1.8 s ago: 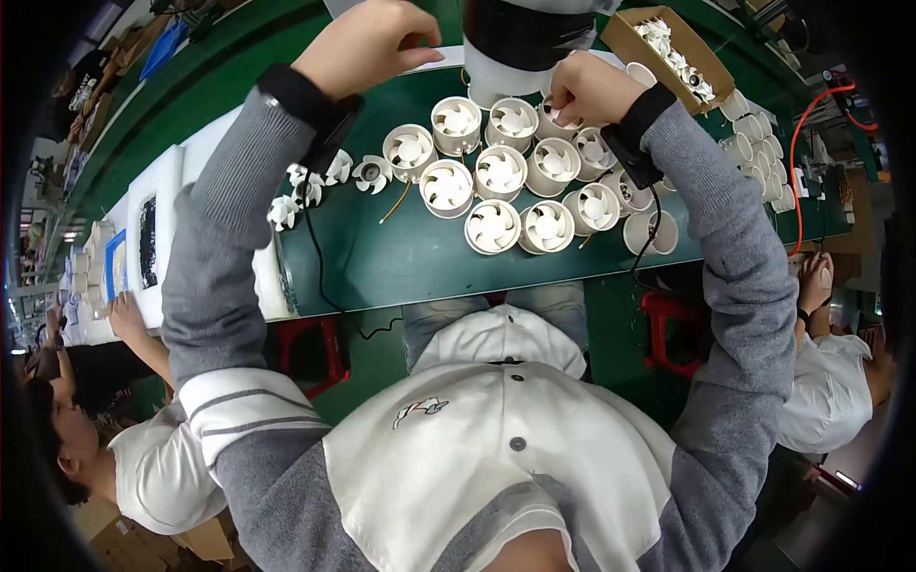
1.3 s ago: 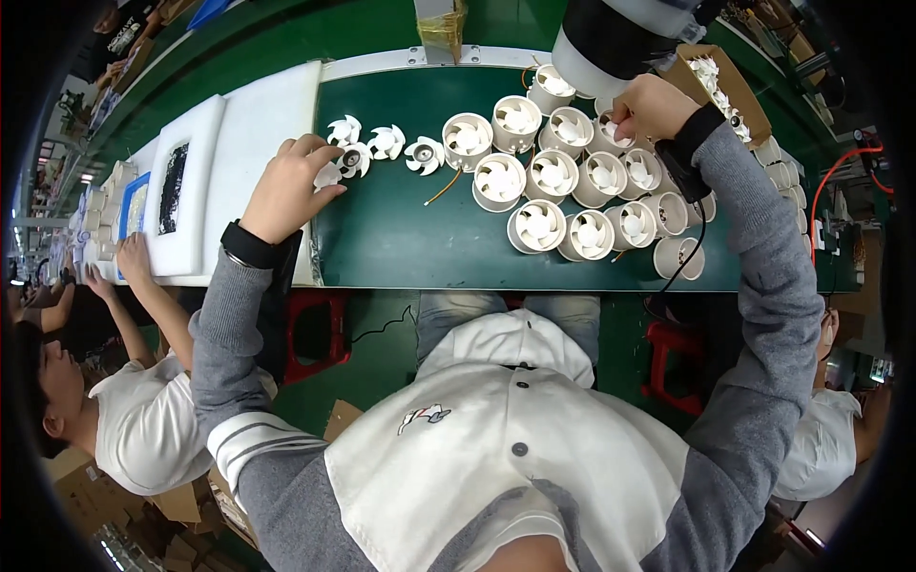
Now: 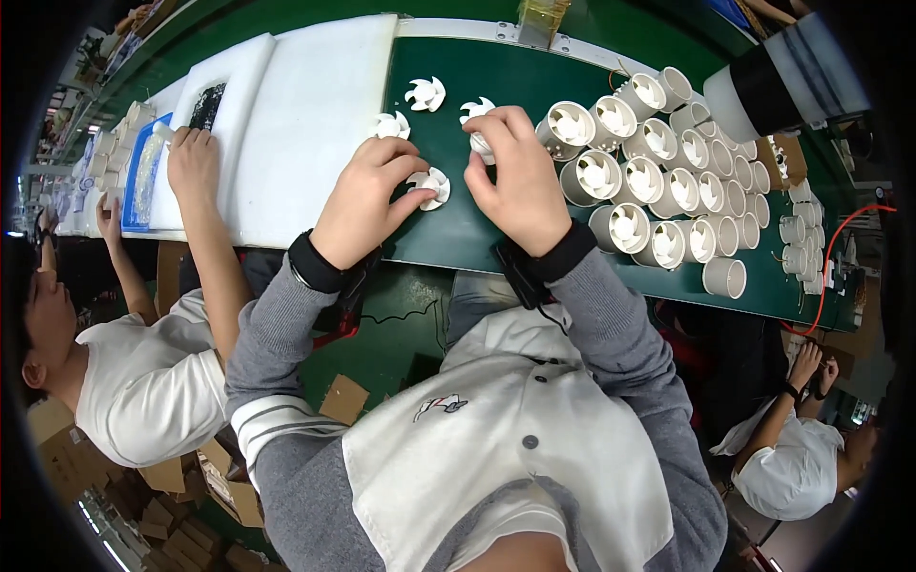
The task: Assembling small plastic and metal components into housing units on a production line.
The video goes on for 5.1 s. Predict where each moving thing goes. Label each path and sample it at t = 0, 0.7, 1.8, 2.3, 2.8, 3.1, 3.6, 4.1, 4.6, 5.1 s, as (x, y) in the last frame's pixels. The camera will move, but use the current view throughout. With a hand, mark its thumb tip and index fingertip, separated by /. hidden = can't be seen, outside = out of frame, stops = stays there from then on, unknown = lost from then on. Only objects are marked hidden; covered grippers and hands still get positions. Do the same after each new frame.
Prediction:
white plastic fan impeller: (478, 110) (478, 110) (478, 110) (478, 110) (478, 110) (478, 110) (478, 110) (454, 144) (565, 193) (723, 307)
white plastic fan impeller: (429, 187) (422, 167) hidden (668, 92) (664, 94) hidden hidden hidden (680, 87) (680, 87)
white plastic fan impeller: (482, 146) (452, 171) (739, 159) (682, 120) (679, 126) (689, 125) (709, 124) stops
white plastic fan impeller: (389, 127) (389, 127) (389, 127) hidden hidden hidden (406, 129) (402, 177) (439, 211) (656, 274)
left hand: (421, 197)/(428, 168) (407, 184)/(411, 176) (618, 27)/(626, 11) (652, 87)/(664, 83) (644, 89)/(649, 85) (642, 52)/(644, 38) (400, 138)/(403, 108) (387, 188)/(392, 172) (437, 227)/(438, 190) (619, 289)/(645, 250)
right hand: (482, 161)/(470, 130) (468, 176)/(463, 160) (745, 179)/(745, 161) (690, 128)/(693, 118) (687, 129)/(684, 117) (703, 123)/(702, 113) (546, 303)/(531, 278) (471, 147)/(465, 134) (575, 200)/(528, 179) (714, 314)/(724, 276)

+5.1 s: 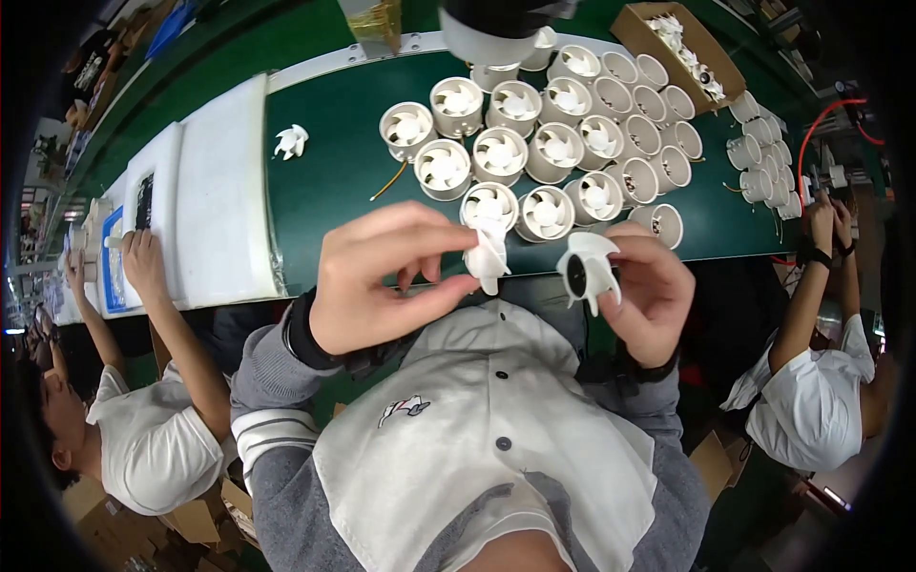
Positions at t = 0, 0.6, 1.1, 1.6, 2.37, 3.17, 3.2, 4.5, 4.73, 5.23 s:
white plastic fan impeller: (291, 142) (291, 142) (291, 142) (291, 142) (299, 142) (573, 271) (583, 270) (659, 226) stops
white plastic fan impeller: (588, 272) (626, 49) (609, 56) (593, 62) (624, 65) stops
white plastic fan impeller: (487, 255) hidden hidden (615, 91) stops
left hand: (458, 280)/(469, 232) (616, 79)/(611, 71) (604, 91)/(603, 86) (647, 153)/(641, 150) (294, 130)/(293, 106) (552, 284)/(573, 241) (560, 284)/(581, 243) (556, 303)/(572, 277) (524, 295)/(530, 270) (495, 273)/(478, 213)
right hand: (597, 281)/(599, 230) (619, 67)/(616, 48) (590, 58)/(592, 54) (594, 60)/(599, 55) (732, 176)/(726, 152) (597, 265)/(562, 218) (613, 268)/(579, 220) (661, 240)/(660, 216) (660, 236)/(657, 218) (664, 238)/(662, 223)

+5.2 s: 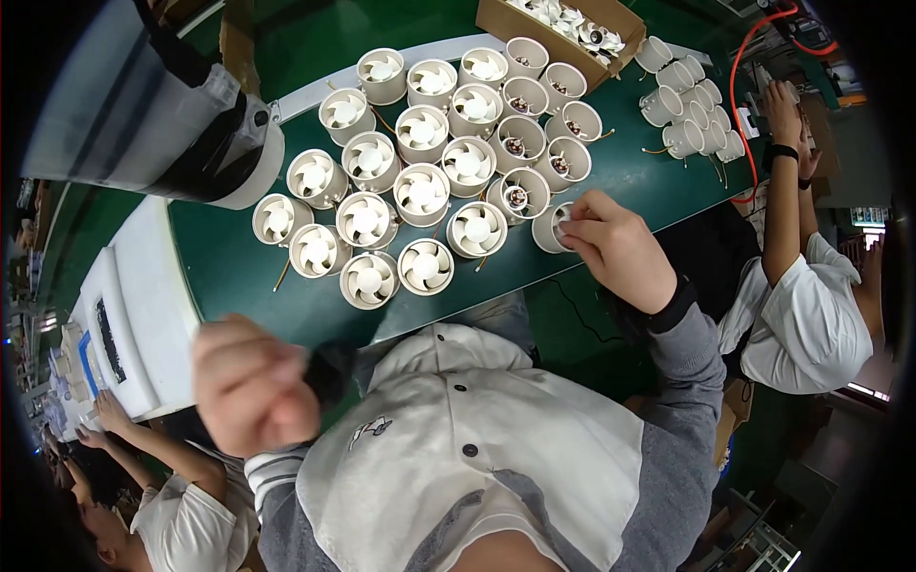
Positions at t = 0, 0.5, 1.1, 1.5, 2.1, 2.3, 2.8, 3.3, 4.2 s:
white plastic fan impeller: (564, 226) (553, 211) stops
white plastic fan impeller: hidden hidden (632, 127) (622, 154) (655, 163) (665, 187) (688, 209) (692, 228) (567, 145)
white plastic fan impeller: hidden hidden hidden hidden hidden hidden hidden (646, 166) (519, 176)
left hand: (327, 395)/(294, 350) (630, 2)/(610, 1) (507, 40)/(519, 37) (514, 43)/(526, 37) (627, 145)/(629, 142) (610, 168)/(606, 163) (606, 156)/(608, 152) (573, 182)/(583, 117) (488, 168)/(501, 154)
right hand: (574, 234)/(568, 219) (607, 77)/(596, 56) (626, 147)/(635, 136) (621, 177)/(622, 163) (645, 172)/(648, 156) (657, 198)/(662, 181) (679, 221)/(664, 194) (684, 242)/(654, 198) (570, 148)/(563, 122)

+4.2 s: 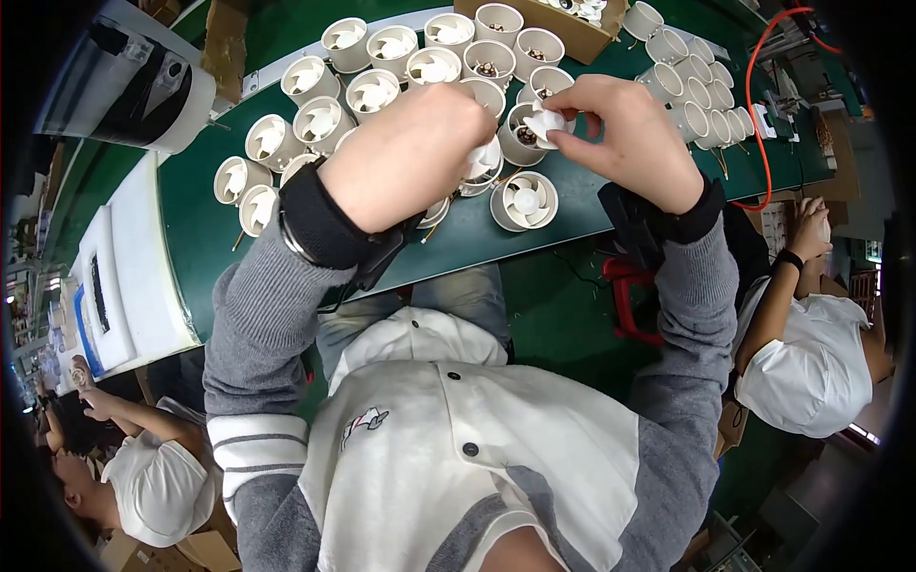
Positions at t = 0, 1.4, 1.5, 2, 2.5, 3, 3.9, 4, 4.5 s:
white plastic fan impeller: (482, 157) (465, 167) stops
white plastic fan impeller: hidden hidden hidden hidden outside (637, 125) (629, 173) (632, 173) (640, 150)
left hand: (459, 149)/(476, 134) (502, 94)/(504, 89) (530, 13)/(526, 2) (494, 2)/outside outside outside (598, 155)/(596, 152) (591, 165)/(589, 163) (593, 147)/(596, 143)
right hand: (561, 134)/(555, 105) (541, 119)/(539, 107) (549, 109)/(545, 96) (560, 17)/outside outside (634, 134)/(651, 119) (635, 180)/(645, 172) (633, 175)/(643, 166) (638, 159)/(644, 138)

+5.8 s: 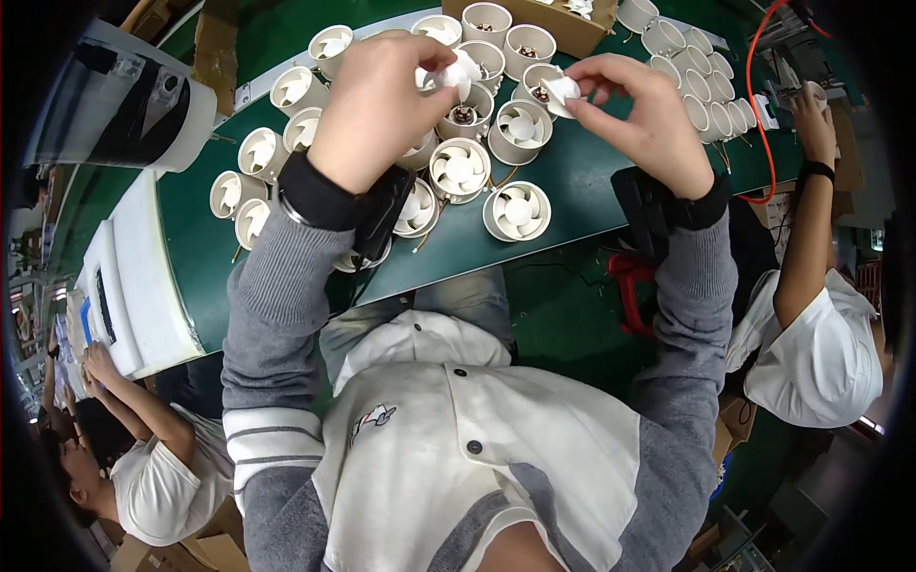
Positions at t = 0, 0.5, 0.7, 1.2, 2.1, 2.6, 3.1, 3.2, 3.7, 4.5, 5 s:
white plastic fan impeller: (561, 92) (496, 48) hidden hidden hidden (479, 60) stops
white plastic fan impeller: (452, 74) hidden hidden hidden (465, 106) stops
white plastic fan impeller: hidden hidden hidden hidden hidden (569, 33) outside (630, 14) (609, 178) (611, 177) (663, 147)
white plastic fan impeller: hidden hidden hidden hidden hidden hidden outside outside hidden hidden (691, 117)
left hand: (445, 93)/(447, 65) (452, 98)/(461, 82) (457, 100)/(472, 84) (469, 106)/(476, 102) outside (508, 0)/outside outside outside (591, 158)/(602, 155) (594, 156)/(593, 155) (648, 123)/(655, 101)
right hand: (577, 105)/(572, 73) (500, 59)/(501, 40) (484, 64)/(486, 51) (474, 60)/(483, 52) outside (584, 41)/(562, 27) (591, 13)/outside (631, 36)/(635, 9) (622, 194)/(629, 167) (621, 184)/(618, 164) (656, 172)/(660, 131)

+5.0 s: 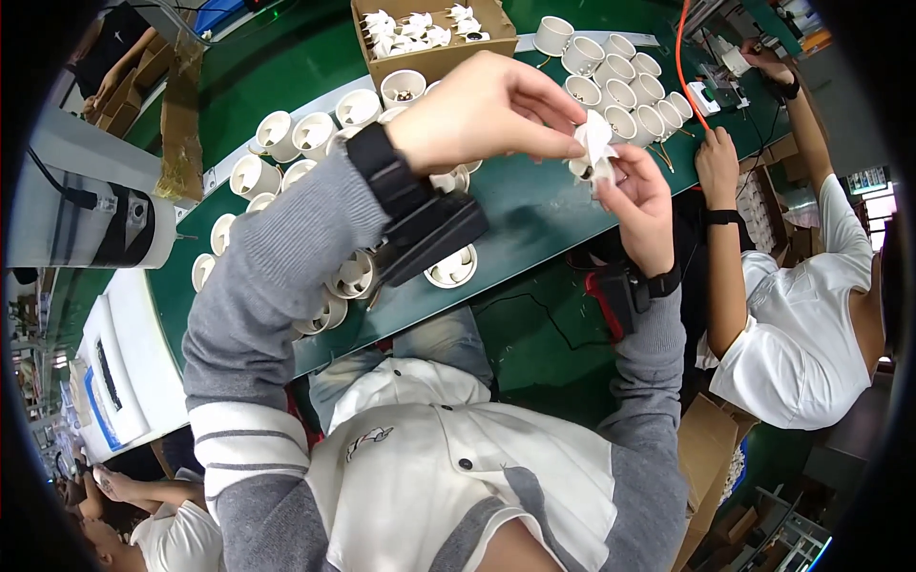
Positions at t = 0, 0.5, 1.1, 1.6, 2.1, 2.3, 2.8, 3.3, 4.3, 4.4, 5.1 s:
white plastic fan impeller: (590, 169) (584, 172) (466, 140) (473, 151) (476, 150) (479, 148) (475, 144) stops
white plastic fan impeller: (595, 140) (474, 155) (454, 97) (461, 110) (464, 111) (466, 111) (451, 103) stops
cardboard box of impellers: (432, 34) (432, 34) (432, 34) (432, 34) (432, 34) (432, 34) (367, 43) (465, 31) (477, 38) stops
left hand: (559, 155)/(567, 130) (445, 145)/(473, 106) (441, 91)/(447, 75) (456, 107)/(459, 99) (466, 103)/(468, 94) (472, 97)/(465, 85) (378, 63)/(358, 66) (411, 18)/(403, 15) (443, 47)/(445, 41) (448, 38)/(449, 33) (421, 8)/(438, 21)
right hand: (586, 195)/(585, 153) (609, 187)/(571, 136) (482, 143)/(468, 126) (486, 155)/(475, 141) (486, 155)/(476, 141) (489, 154)/(484, 142) (487, 153)/(483, 143) (483, 153)/(480, 143) (527, 54)/(522, 49) (525, 54)/(520, 49) (477, 19)/outside

